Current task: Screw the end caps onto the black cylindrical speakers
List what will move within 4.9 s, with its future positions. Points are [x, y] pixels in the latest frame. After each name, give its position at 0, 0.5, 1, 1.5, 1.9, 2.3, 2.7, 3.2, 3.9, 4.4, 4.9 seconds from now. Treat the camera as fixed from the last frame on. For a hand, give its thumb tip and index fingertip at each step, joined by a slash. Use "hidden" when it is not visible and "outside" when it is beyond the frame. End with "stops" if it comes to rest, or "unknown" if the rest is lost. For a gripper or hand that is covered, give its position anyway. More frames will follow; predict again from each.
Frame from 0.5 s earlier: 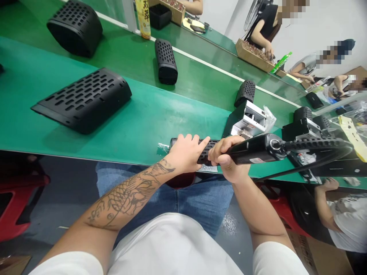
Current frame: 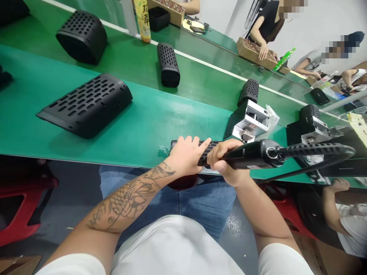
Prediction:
black electric screwdriver: [248, 155] [284, 123] [293, 153] [218, 153] [213, 148] [210, 148] [302, 115] [285, 124] [291, 137] [311, 179] [280, 157]
black cylindrical speaker: [198, 152] [202, 151] [198, 153] [187, 156] [184, 157] [185, 157] [194, 148] [219, 76] [225, 84] stops
black cylindrical speaker: [169, 65] [169, 65] [169, 65] [169, 65] [169, 65] [169, 65] [169, 65] [169, 65] [199, 51] [196, 148] [197, 156]
left hand: [202, 164]/[207, 140] [201, 165]/[207, 139] [180, 170]/[179, 133] [185, 168]/[185, 137] [187, 168]/[185, 137] [188, 168]/[187, 139] [178, 164]/[178, 136] [213, 100]/[200, 81] [191, 80]/[173, 69] [172, 162]/[177, 137] [172, 171]/[182, 145]
right hand: [213, 167]/[218, 162] [275, 110]/[273, 119] [298, 155]/[269, 147] [182, 168]/[189, 153] [171, 164]/[190, 156] [171, 170]/[185, 163] [275, 110]/[266, 113] [271, 115]/[270, 122] [289, 135]/[274, 135] [311, 185]/[298, 173] [260, 152]/[258, 152]

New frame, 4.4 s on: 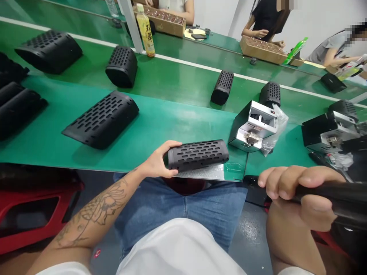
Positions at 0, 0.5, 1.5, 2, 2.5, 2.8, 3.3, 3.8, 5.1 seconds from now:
black electric screwdriver: [315, 195] [281, 167] [290, 166] [299, 127] [294, 190] [258, 175] [250, 177] [273, 158] [200, 172]
black cylindrical speaker: [197, 155] [198, 162] [197, 162] [202, 163] [202, 164] [200, 165] [201, 165] [200, 164] [195, 165]
left hand: [176, 168]/[180, 143] [177, 177]/[185, 152] [178, 175]/[182, 149] [181, 176]/[185, 149] [185, 179]/[185, 147] [185, 179]/[186, 147] [186, 179]/[186, 149] [186, 178]/[185, 148] [191, 180]/[188, 148]
right hand: [315, 202]/[302, 185] [257, 162]/[258, 160] [278, 164]/[270, 156] [280, 116]/[277, 123] [267, 190]/[261, 180] [227, 176]/[232, 172] [204, 182]/[218, 180] [243, 158]/[244, 153] [176, 189]/[184, 173]

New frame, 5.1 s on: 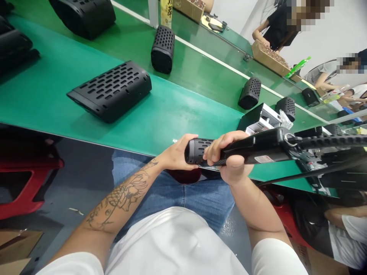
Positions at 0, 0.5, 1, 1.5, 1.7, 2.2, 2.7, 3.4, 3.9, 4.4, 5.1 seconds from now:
black electric screwdriver: [252, 149] [243, 151] [313, 147] [301, 129] [312, 137] [315, 168] [303, 162] [297, 166] [310, 127] [332, 146] [311, 138]
black cylindrical speaker: [209, 152] [210, 152] [206, 155] [205, 161] [207, 152] stops
left hand: [196, 168]/[198, 137] [197, 167]/[198, 138] [199, 177]/[187, 152] [208, 179]/[226, 169] [212, 167]/[219, 142] [210, 164]/[220, 141] [211, 164]/[220, 141] [212, 164]/[220, 142] [212, 163]/[219, 140] [193, 165]/[190, 128] [193, 163]/[193, 131]
right hand: [233, 161]/[222, 152] [206, 165]/[210, 155] [294, 141]/[273, 137] [293, 117]/[284, 126] [309, 123]/[296, 131] [298, 165]/[282, 165] [272, 155]/[271, 160] [261, 168]/[265, 167] [300, 114]/[295, 123] [320, 130]/[307, 133] [308, 124]/[297, 132]

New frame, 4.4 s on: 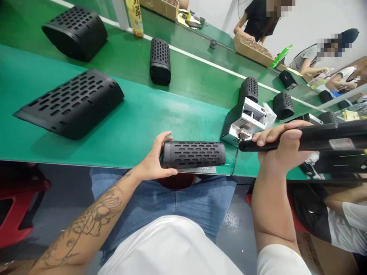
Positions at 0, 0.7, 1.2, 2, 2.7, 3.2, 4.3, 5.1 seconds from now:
black electric screwdriver: [307, 139] [289, 130] [271, 190] [272, 221] [261, 195] [247, 164] [286, 119] [227, 176]
left hand: [177, 172]/[170, 133] [178, 169]/[173, 137] [187, 177]/[193, 159] [192, 181]/[198, 182] [181, 177]/[184, 145] [177, 171]/[179, 140] [178, 170]/[176, 142] [181, 173]/[180, 142]
right hand: [291, 123]/[284, 126] [283, 117]/[277, 125] [318, 238]/[268, 187] outside/[295, 256] [254, 219]/[241, 185] [214, 166]/[223, 163] [279, 103]/[275, 116] [211, 210]/[193, 168]

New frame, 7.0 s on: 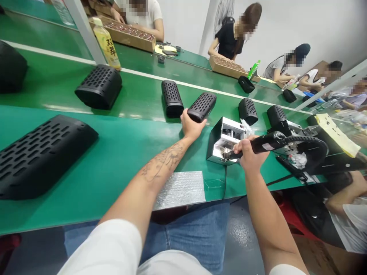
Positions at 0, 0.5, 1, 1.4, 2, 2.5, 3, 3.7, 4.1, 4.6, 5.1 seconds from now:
black electric screwdriver: [258, 146] [276, 159] [302, 205] [307, 254] [250, 209] [244, 210] [278, 159] [264, 226] [224, 230] [222, 233] [218, 225]
black cylindrical speaker: [202, 107] [199, 128] stops
black cylindrical speaker: [172, 99] [172, 99] [171, 112] [173, 188] [172, 190] [172, 190] [178, 190] [182, 189] stops
left hand: [202, 120]/[187, 107] [201, 110]/[190, 95] [165, 128]/[156, 108] [151, 203]/[162, 185] [150, 205]/[162, 188] [151, 206]/[162, 187] [157, 208]/[164, 185] [166, 210]/[158, 172] [167, 210]/[161, 173] [168, 209]/[162, 176] [168, 210]/[163, 177]
right hand: [242, 137]/[246, 143] [264, 156]/[261, 155] [282, 198]/[279, 188] [306, 261]/[287, 237] [219, 207]/[228, 202] [206, 216]/[221, 207] [260, 150]/[262, 151] [263, 232]/[249, 206] [189, 244]/[205, 213] [180, 243]/[203, 221] [174, 257]/[200, 220]

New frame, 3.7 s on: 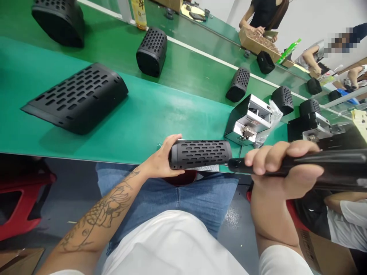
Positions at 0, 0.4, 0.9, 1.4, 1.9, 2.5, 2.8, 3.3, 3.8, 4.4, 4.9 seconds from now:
black electric screwdriver: [304, 167] [266, 165] [262, 167] [258, 163] [301, 122] [304, 123] [291, 126] [254, 175] [222, 165] [214, 166] [292, 120]
left hand: [182, 171]/[180, 135] [182, 171]/[183, 136] [183, 171]/[184, 139] [183, 171]/[184, 141] [185, 169]/[185, 141] [184, 169]/[183, 139] [184, 169]/[184, 140] [187, 171]/[186, 141] [189, 171]/[187, 142] [190, 169]/[184, 142] [198, 197]/[217, 194]
right hand: [309, 165]/[284, 157] [235, 167]/[236, 161] [222, 170]/[233, 167] [217, 179]/[229, 168] [290, 109]/[281, 117] [297, 110]/[285, 119] [290, 112]/[279, 123] [251, 206]/[224, 170] [183, 180]/[200, 168] [179, 197]/[190, 167] [286, 104]/[280, 113]

